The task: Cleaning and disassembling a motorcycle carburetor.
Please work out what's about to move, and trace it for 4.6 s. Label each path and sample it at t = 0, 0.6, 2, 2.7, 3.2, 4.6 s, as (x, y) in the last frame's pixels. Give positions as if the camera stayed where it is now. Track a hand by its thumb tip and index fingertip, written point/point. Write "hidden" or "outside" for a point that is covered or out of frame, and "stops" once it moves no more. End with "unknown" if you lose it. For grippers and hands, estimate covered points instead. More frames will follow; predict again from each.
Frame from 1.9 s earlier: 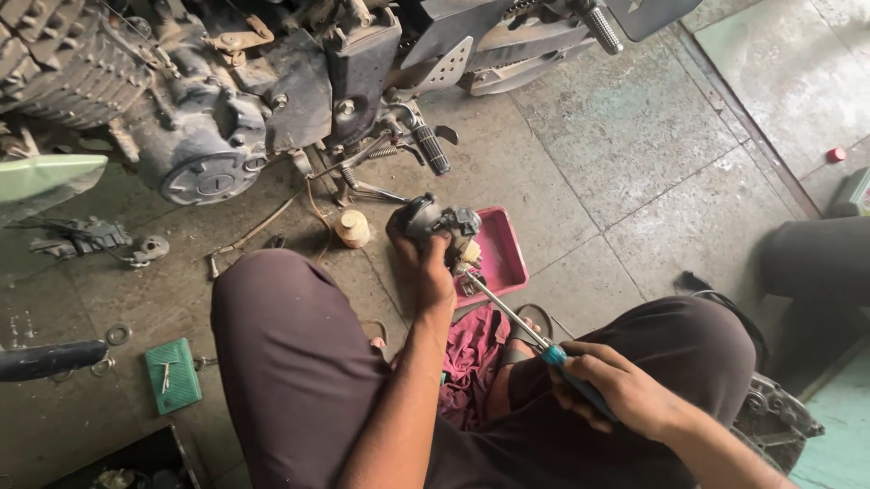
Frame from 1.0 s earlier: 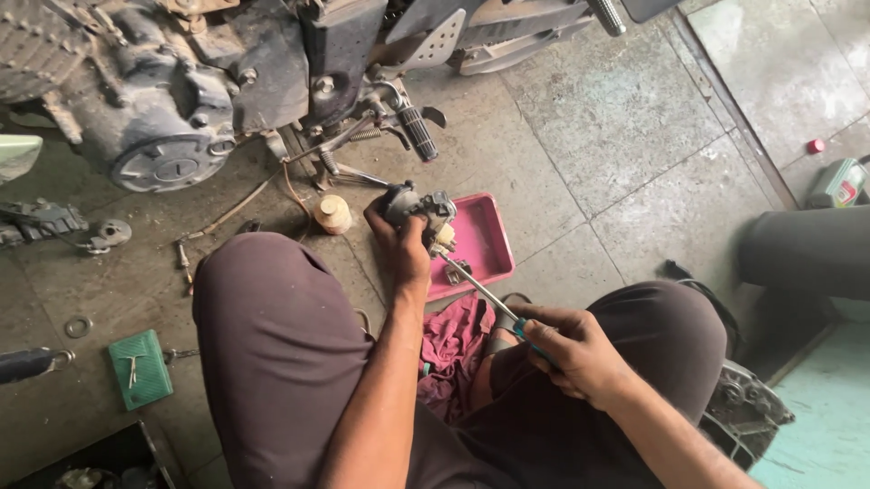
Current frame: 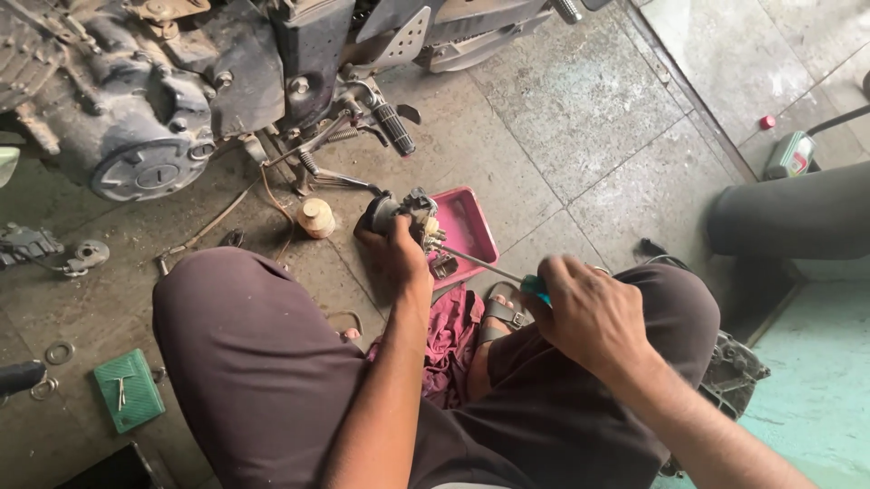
metal carburetor: (409, 219) (409, 220) (453, 241) (423, 241) (431, 244) (446, 258)
teal-handled screwdriver: (511, 277) (511, 273) (470, 237) (539, 204) (643, 351) (494, 172)
left hand: (403, 215)/(379, 220) (398, 219)/(376, 217) (432, 206)/(465, 225) (389, 208)/(423, 209) (395, 220)/(437, 220) (414, 241)/(443, 233)
right hand: (521, 286)/(551, 281) (513, 287)/(552, 274) (462, 267)/(460, 215) (532, 218)/(536, 196) (666, 319)/(711, 266) (487, 179)/(494, 179)

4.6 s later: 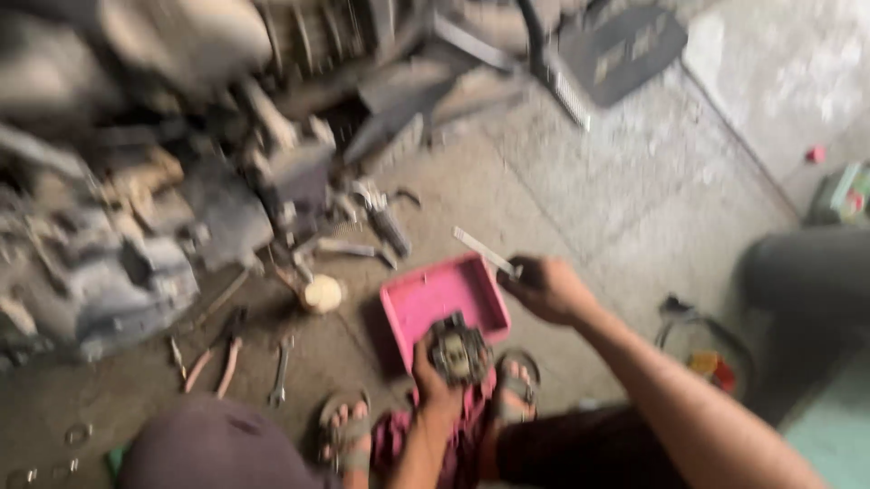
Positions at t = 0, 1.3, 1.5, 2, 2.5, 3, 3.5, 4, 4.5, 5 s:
metal carburetor: (458, 353) (441, 418) (434, 421) (441, 402) (442, 399) (432, 406) (434, 396) (433, 392) stops
teal-handled screwdriver: (511, 270) (474, 455) (466, 459) (550, 349) (512, 356) (481, 413) (484, 404) (476, 401) stops
left hand: (426, 333)/(456, 324) (403, 392)/(425, 369) (398, 394)/(420, 366) (397, 388)/(418, 363) (397, 382)/(414, 357) (390, 387)/(420, 372) (389, 385)/(404, 367) (391, 383)/(404, 364) stops
right hand: (503, 281)/(511, 274) (471, 483)/(446, 381) (466, 484)/(435, 387) (524, 351)/(519, 341) (497, 381)/(499, 361) (456, 427)/(459, 402) (453, 421)/(456, 414) (448, 416)/(449, 407) (451, 418)/(466, 415) (449, 413)/(446, 405)

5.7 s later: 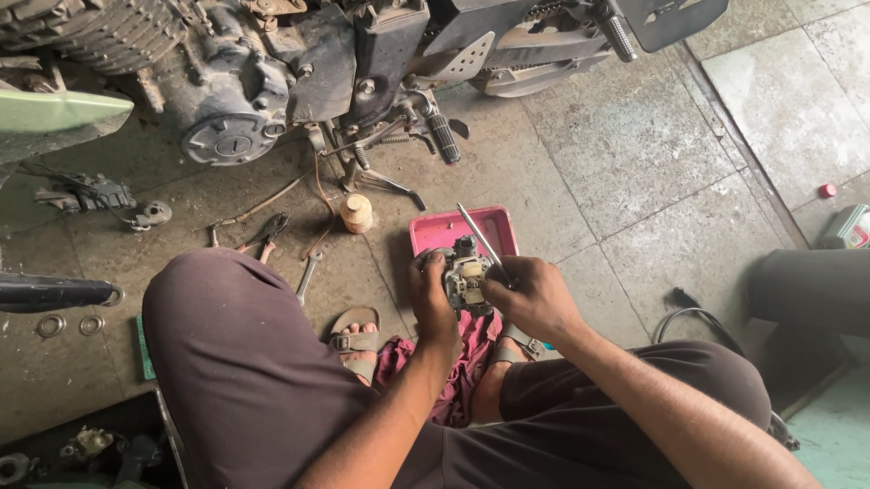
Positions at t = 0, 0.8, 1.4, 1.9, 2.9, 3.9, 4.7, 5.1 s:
metal carburetor: (466, 277) (467, 276) (470, 278) (470, 277) (470, 277) (461, 273) (457, 272) (447, 265)
teal-handled screwdriver: (502, 272) (504, 275) (508, 276) (511, 274) (510, 275) (494, 274) (545, 273) (530, 283)
left hand: (433, 257)/(440, 250) (435, 256)/(438, 248) (441, 255)/(442, 248) (442, 255)/(438, 246) (442, 256)/(434, 243) (428, 255)/(429, 249) (428, 253)/(417, 245) (415, 248)/(402, 242)
right hand: (489, 286)/(493, 290) (490, 287)/(495, 286) (493, 286)/(499, 285) (496, 287)/(501, 287) (495, 288)/(503, 288) (484, 280)/(491, 284) (553, 301)/(532, 268) (556, 296)/(559, 253)

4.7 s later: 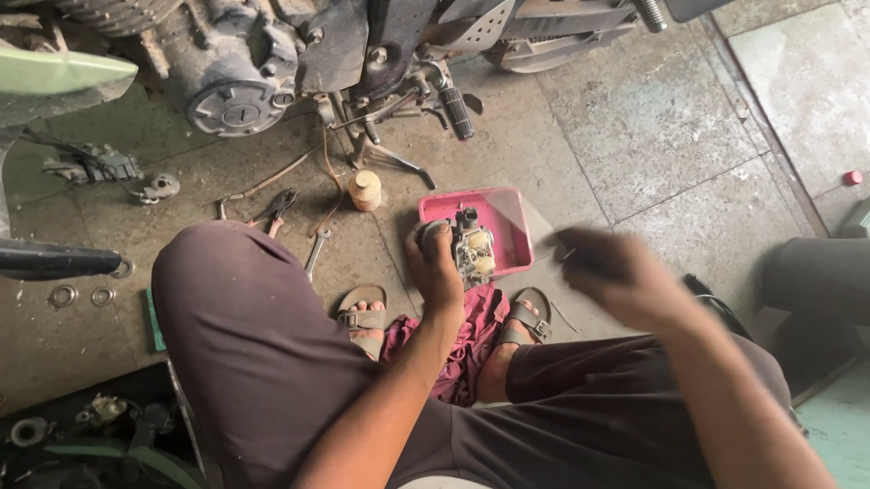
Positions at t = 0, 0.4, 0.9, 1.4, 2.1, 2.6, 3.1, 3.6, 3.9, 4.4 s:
metal carburetor: (469, 250) (459, 243) (459, 242) (459, 243) (456, 241) (454, 242) (470, 240) (488, 247) (492, 248) (493, 254)
teal-handled screwdriver: (560, 250) (545, 260) (542, 261) (542, 264) (543, 269) (540, 267) (566, 246) (541, 237) (510, 262) (509, 264)
left hand: (440, 229)/(429, 222) (427, 225)/(413, 219) (436, 223)/(410, 219) (439, 223)/(408, 217) (445, 224)/(408, 215) (443, 222)/(407, 215) (442, 218)/(444, 219) (457, 225)/(469, 225) (461, 228)/(470, 229) (468, 231)/(476, 239)
right hand: (568, 279)/(547, 245) (571, 273)/(575, 230) (561, 278)/(571, 260) (558, 277)/(571, 263) (556, 279)/(583, 286) (544, 285)/(566, 256) (553, 260)/(558, 229) (531, 257)/(531, 238) (501, 280)/(503, 231) (500, 284)/(498, 237)

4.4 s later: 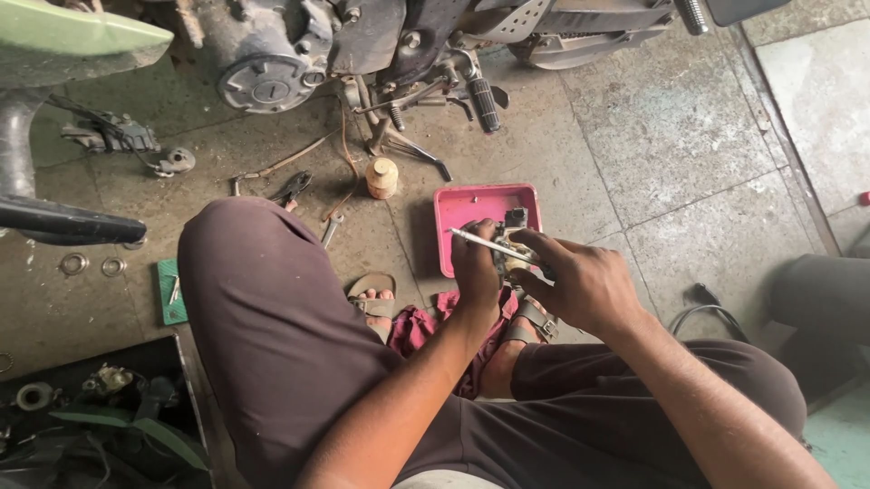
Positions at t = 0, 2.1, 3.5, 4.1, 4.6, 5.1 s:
metal carburetor: (510, 249) hidden (539, 212) (528, 210) (538, 223) (525, 247)
teal-handled screwdriver: (527, 259) hidden hidden hidden (649, 233) (579, 253)

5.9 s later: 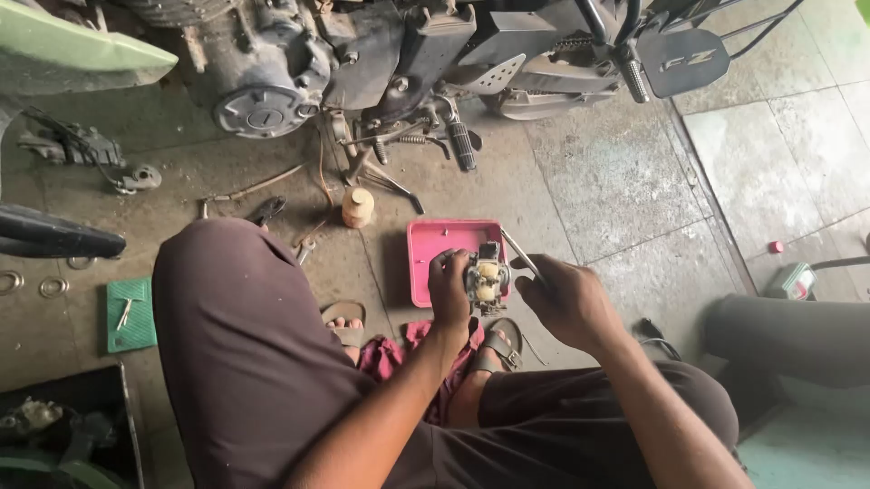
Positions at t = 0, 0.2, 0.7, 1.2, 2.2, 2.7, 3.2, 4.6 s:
metal carburetor: (485, 280) (485, 284) (467, 275) (470, 277) (487, 290) (490, 293) (492, 293) (525, 246)
teal-handled screwdriver: (534, 270) (536, 275) (566, 252) (556, 255) (519, 284) (518, 285) (519, 281) (319, 287)
left hand: (461, 260)/(464, 257) (459, 259)/(465, 259) (437, 256)/(441, 250) (440, 258)/(444, 252) (459, 262)/(472, 259) (469, 266)/(479, 266) (468, 265)/(478, 266) (472, 245)/(477, 243)
right hand: (523, 288)/(524, 268) (524, 288)/(525, 267) (556, 265)/(552, 247) (547, 268)/(546, 246) (507, 291)/(500, 264) (510, 296)/(499, 267) (507, 300)/(502, 268) (278, 300)/(293, 317)

